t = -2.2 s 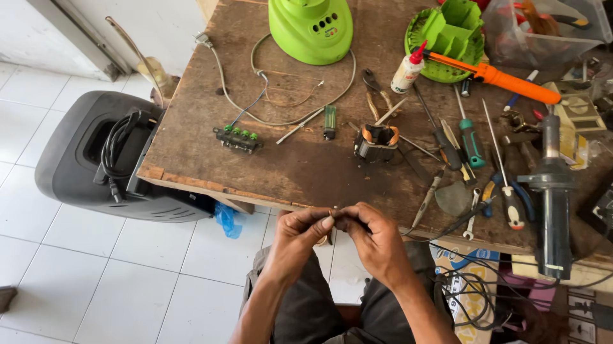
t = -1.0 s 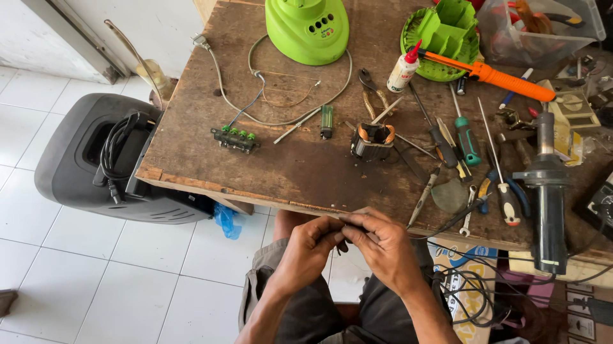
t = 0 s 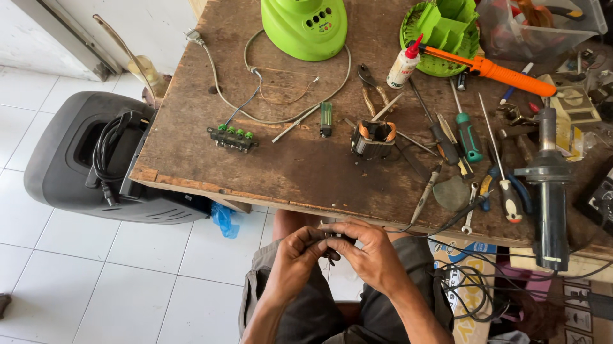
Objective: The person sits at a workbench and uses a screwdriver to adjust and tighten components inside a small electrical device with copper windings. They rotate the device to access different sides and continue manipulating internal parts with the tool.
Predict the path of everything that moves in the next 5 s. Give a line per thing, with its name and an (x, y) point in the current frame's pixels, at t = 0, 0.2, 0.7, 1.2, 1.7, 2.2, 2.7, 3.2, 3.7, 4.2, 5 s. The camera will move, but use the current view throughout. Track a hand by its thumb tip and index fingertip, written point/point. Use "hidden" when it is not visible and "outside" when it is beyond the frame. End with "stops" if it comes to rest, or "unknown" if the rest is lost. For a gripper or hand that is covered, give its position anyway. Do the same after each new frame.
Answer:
small metal part with thin wire lead: (330, 243) (328, 241) (329, 241) (325, 236) (327, 238) (327, 240) (298, 171) (295, 82) stops
left hand: (328, 242)/(332, 240) (327, 243)/(331, 244) (330, 242)/(313, 232) (329, 241)/(330, 237) (332, 242)/(330, 246) (333, 241)/(330, 240) (313, 174)/(308, 172) (320, 209)/(307, 181) (311, 220)/(312, 194) (318, 222)/(310, 194) (350, 202)/(324, 165)
right hand: (326, 242)/(319, 228) (326, 244)/(318, 230) (332, 245)/(334, 240) (335, 244)/(336, 237) (335, 245)/(338, 244) (339, 243)/(343, 244) (357, 237)/(359, 214) (364, 265)/(361, 257) (337, 290)/(333, 278) (426, 238)/(435, 218) (404, 173)/(414, 154)

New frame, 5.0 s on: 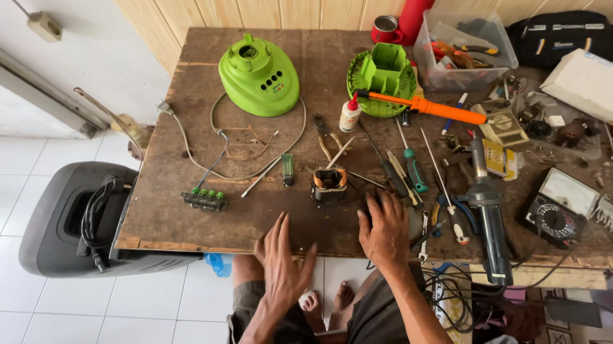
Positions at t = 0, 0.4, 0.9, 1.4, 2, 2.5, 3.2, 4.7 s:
motor stator with copper windings: (329, 184) (329, 184) (329, 184) (329, 184) (329, 184) (330, 185) (335, 206) (333, 214)
left hand: (314, 246)/(287, 216) (340, 205)/(308, 174) (340, 201)/(311, 175) (341, 201)/(311, 174) (341, 200)/(312, 174) (351, 196)/(313, 167) (351, 224)/(325, 188) (347, 226)/(323, 196)
right hand: (360, 212)/(368, 194) (362, 210)/(368, 195) (361, 211)/(368, 195) (362, 213)/(369, 198) (363, 213)/(369, 197) (362, 213)/(369, 198) (364, 213)/(370, 196) (349, 211)/(339, 198)

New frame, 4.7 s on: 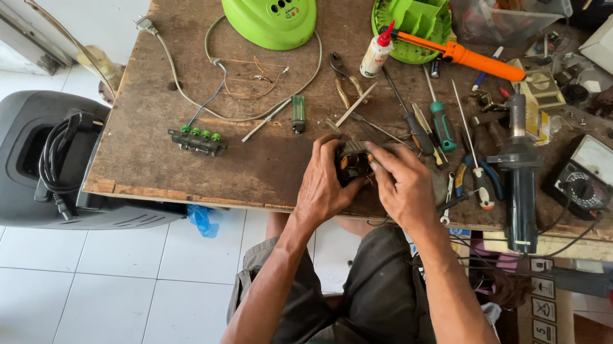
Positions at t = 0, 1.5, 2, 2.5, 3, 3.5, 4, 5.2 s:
motor stator with copper windings: (354, 164) (357, 170) (360, 171) (360, 170) (360, 171) (366, 178) (360, 168) (360, 161)
left hand: (367, 180)/(342, 143) (363, 193)/(355, 151) (361, 192)/(352, 160) (361, 185)/(353, 155) (354, 188)/(355, 155) (364, 194)/(366, 161) (372, 189)/(353, 142) (376, 182)/(347, 143)
right hand: (375, 160)/(366, 143) (372, 186)/(373, 181) (371, 184)/(372, 179) (367, 177)/(379, 179) (373, 178)/(380, 180) (378, 189)/(386, 191) (401, 197)/(407, 193) (387, 171)/(388, 164)

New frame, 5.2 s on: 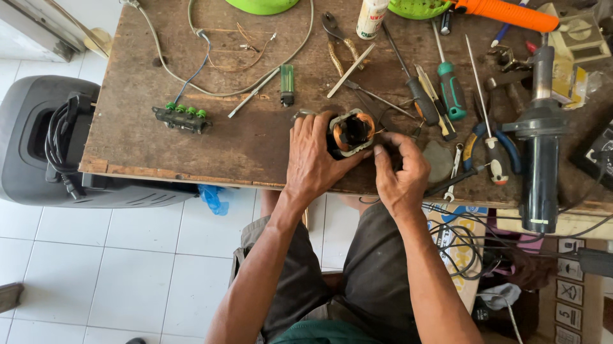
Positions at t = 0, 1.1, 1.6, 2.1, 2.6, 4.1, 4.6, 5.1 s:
left hand: (369, 157)/(336, 115) (362, 158)/(335, 122) (362, 159)/(333, 125) (362, 152)/(328, 127) (366, 154)/(330, 132) stops
right hand: (380, 144)/(382, 136) (368, 142)/(370, 143) (378, 143)/(381, 141) (377, 132)/(383, 123) (365, 150)/(359, 134) (374, 145)/(376, 145) (366, 145)/(370, 145) (390, 125)/(394, 119)

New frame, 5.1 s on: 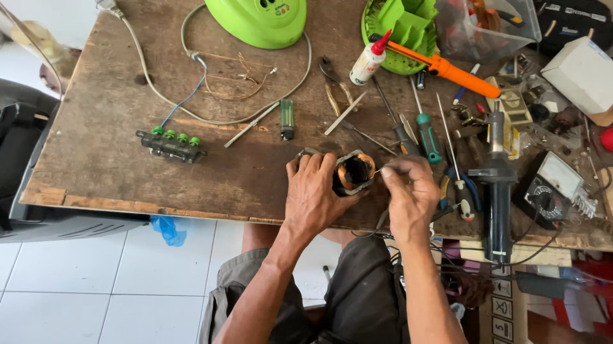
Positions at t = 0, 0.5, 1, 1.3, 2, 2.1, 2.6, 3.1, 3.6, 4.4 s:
motor stator with copper windings: (354, 173) (354, 172) (355, 174) (354, 175) (353, 168) (353, 164) (361, 164) (350, 155) stops
left hand: (358, 196)/(336, 167) (360, 198)/(338, 162) (358, 202)/(342, 157) (363, 202)/(343, 156) (372, 197)/(342, 148) (371, 189)/(341, 143) (376, 199)/(341, 138) (352, 181)/(338, 128) (351, 179)/(333, 132) (347, 179)/(331, 133)
right hand: (390, 166)/(394, 161) (375, 175)/(378, 165) (376, 180)/(377, 171) (375, 181)/(379, 170) (378, 181)/(373, 176) (378, 180)/(374, 176) (379, 181)/(376, 177) (380, 181)/(378, 176) (377, 181)/(375, 177) (376, 172)/(386, 140)

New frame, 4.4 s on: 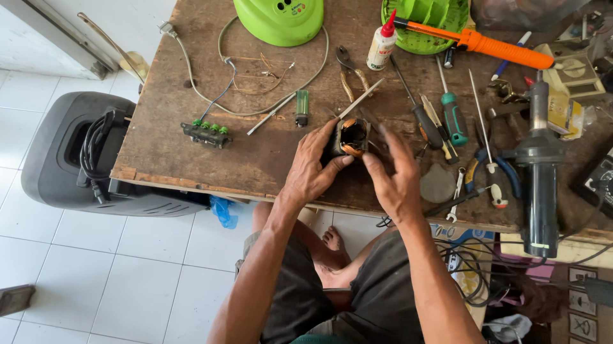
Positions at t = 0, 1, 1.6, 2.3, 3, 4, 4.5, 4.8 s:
left hand: (351, 162)/(336, 120) (343, 150)/(332, 118) (335, 144)/(330, 113) (328, 138)/(332, 113) (329, 139)/(334, 115) (333, 144)/(337, 115) (333, 143)/(337, 115) (339, 149)/(337, 115)
right hand: (369, 152)/(383, 121) (339, 145)/(347, 116) (368, 134)/(363, 109) (351, 146)/(362, 124) (367, 142)/(365, 126) (355, 151)/(363, 130) (352, 160)/(354, 153) (354, 158)/(356, 148)

